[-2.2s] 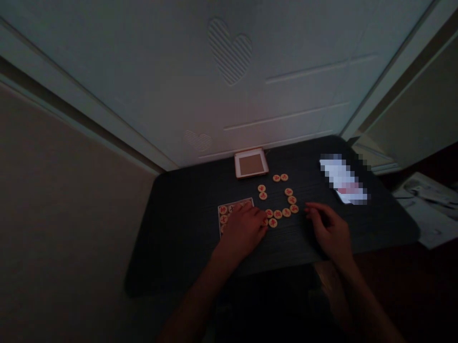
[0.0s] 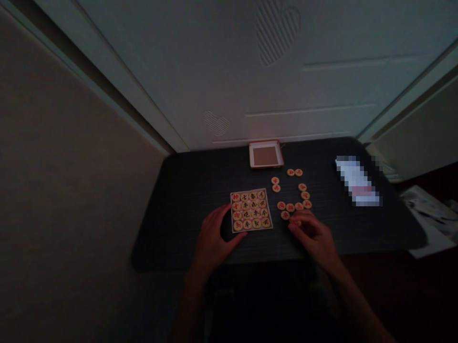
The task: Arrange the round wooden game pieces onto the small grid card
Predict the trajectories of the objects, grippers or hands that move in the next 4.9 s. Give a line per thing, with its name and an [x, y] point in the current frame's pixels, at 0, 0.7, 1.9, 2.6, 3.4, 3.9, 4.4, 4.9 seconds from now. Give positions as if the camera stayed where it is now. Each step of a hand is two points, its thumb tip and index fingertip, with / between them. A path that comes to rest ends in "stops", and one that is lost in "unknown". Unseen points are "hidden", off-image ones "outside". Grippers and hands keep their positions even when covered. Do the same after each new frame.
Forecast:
round wooden game piece: [294, 222] [293, 218] [231, 207] [240, 194] [246, 192] [253, 199] [251, 203] [245, 198]
left hand: [242, 232]/[231, 206] [239, 230]/[230, 207] [232, 212]/[229, 202] [242, 198]/[242, 189] [247, 194]/[249, 188] [256, 206]/[254, 203] [253, 209]/[254, 202] [247, 203]/[250, 197]
right hand: [291, 226]/[290, 222] [294, 221]/[289, 212] [271, 225]/[263, 219] stops

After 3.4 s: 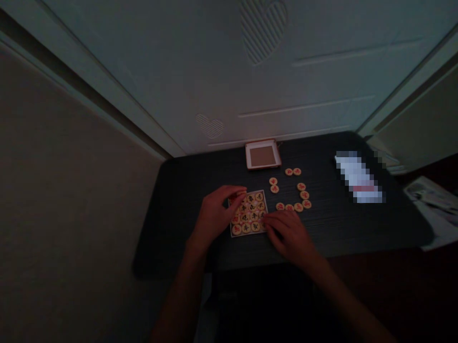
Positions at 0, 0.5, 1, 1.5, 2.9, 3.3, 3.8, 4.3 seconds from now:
round wooden game piece: [243, 195] [251, 202] [249, 205] [243, 201] stops
left hand: [244, 197]/[246, 191] [254, 208]/[252, 205] [251, 212]/[252, 205] [246, 206]/[248, 200] [232, 221]/[226, 208] [242, 237]/[228, 209] stops
right hand: [269, 229]/[261, 223] [269, 228]/[260, 223] [269, 228]/[261, 223] [269, 228]/[261, 223] [269, 229]/[261, 223] [288, 222]/[282, 217] [317, 212]/[312, 204] [298, 219]/[288, 209]

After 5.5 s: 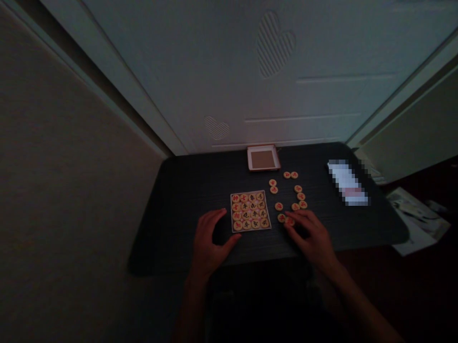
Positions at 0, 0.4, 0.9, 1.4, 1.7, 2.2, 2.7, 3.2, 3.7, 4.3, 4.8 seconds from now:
round wooden game piece: [290, 221] [288, 224] [279, 233] [276, 235] [276, 235] [275, 234] [276, 233] [277, 233] [277, 233] [283, 226] [264, 199]
left hand: [235, 232]/[225, 213] [257, 242]/[259, 238] [277, 242]/[276, 230] [277, 242]/[277, 231] [276, 242]/[276, 231] [275, 239]/[275, 235] [273, 239]/[275, 232] [275, 241]/[278, 230] [276, 242]/[280, 231] [250, 235]/[252, 232] [225, 220]/[224, 212]
right hand: [288, 226]/[285, 215] [283, 230]/[282, 220] [280, 234]/[275, 227] [280, 235]/[276, 227] [280, 237]/[280, 236] [281, 237]/[278, 238] [280, 237]/[277, 235] [281, 235]/[278, 233] [279, 237]/[279, 232] [287, 228]/[283, 227] [265, 202]/[259, 199]

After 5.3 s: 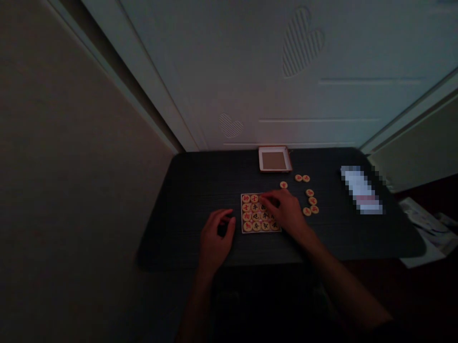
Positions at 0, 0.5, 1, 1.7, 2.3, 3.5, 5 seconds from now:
round wooden game piece: [293, 221] [293, 221] [293, 221] [293, 221] [294, 222] [302, 240] [314, 226]
left hand: [233, 219]/[232, 211] [233, 219]/[233, 211] [234, 219]/[233, 211] [236, 223]/[236, 216] [298, 234]/[301, 223] [303, 246]/[302, 238] [299, 251]/[303, 248]
right hand: [263, 200]/[262, 199] [268, 203]/[263, 200] [267, 203]/[262, 201] [321, 225]/[316, 220] [324, 222]/[317, 220] [305, 238]/[305, 241] [314, 229]/[309, 221]

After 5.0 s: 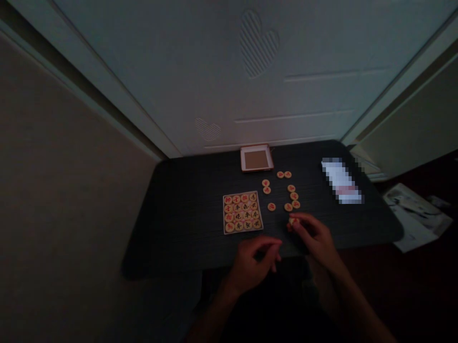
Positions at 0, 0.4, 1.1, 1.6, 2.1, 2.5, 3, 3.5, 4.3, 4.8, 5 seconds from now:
round wooden game piece: [293, 222] [292, 219] [283, 218] [267, 209] [251, 207] [246, 213] [240, 213] [239, 211] [238, 208] stops
left hand: [277, 248]/[282, 245] [214, 211]/[216, 206] [220, 214]/[224, 206] stops
right hand: [293, 224]/[290, 217] [293, 223]/[292, 216] [279, 222]/[280, 217] [265, 214]/[263, 206] [250, 214]/[246, 204] [245, 216]/[242, 214] [242, 218]/[237, 216] [242, 223]/[238, 220] [241, 216]/[236, 212] [256, 217]/[250, 213] [273, 218]/[267, 212]

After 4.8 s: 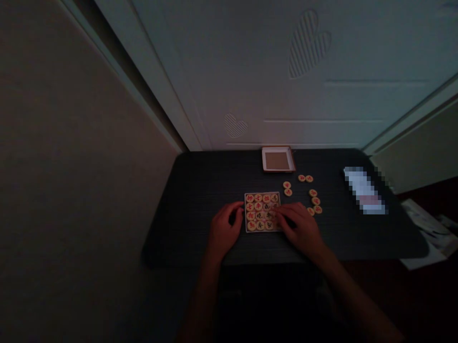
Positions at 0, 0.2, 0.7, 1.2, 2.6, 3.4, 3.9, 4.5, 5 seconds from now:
round wooden game piece: [293, 209] [293, 209] [293, 209] [293, 209] [293, 209] [293, 209] [293, 209] [302, 206] [318, 215]
left hand: [241, 211]/[244, 204] [241, 211]/[243, 203] [256, 223]/[259, 207] [255, 222]/[258, 207] [298, 210]/[295, 211] [281, 179]/[285, 177] [298, 205]/[301, 200] [302, 209]/[311, 208] [321, 222]/[322, 219]
right hand: [280, 217]/[273, 212] [296, 220]/[290, 214] [306, 218]/[301, 213] [307, 217]/[301, 213] [337, 210]/[330, 207] [324, 215]/[317, 209] [324, 215]/[316, 210] [327, 213]/[319, 208] [321, 219]/[316, 213]

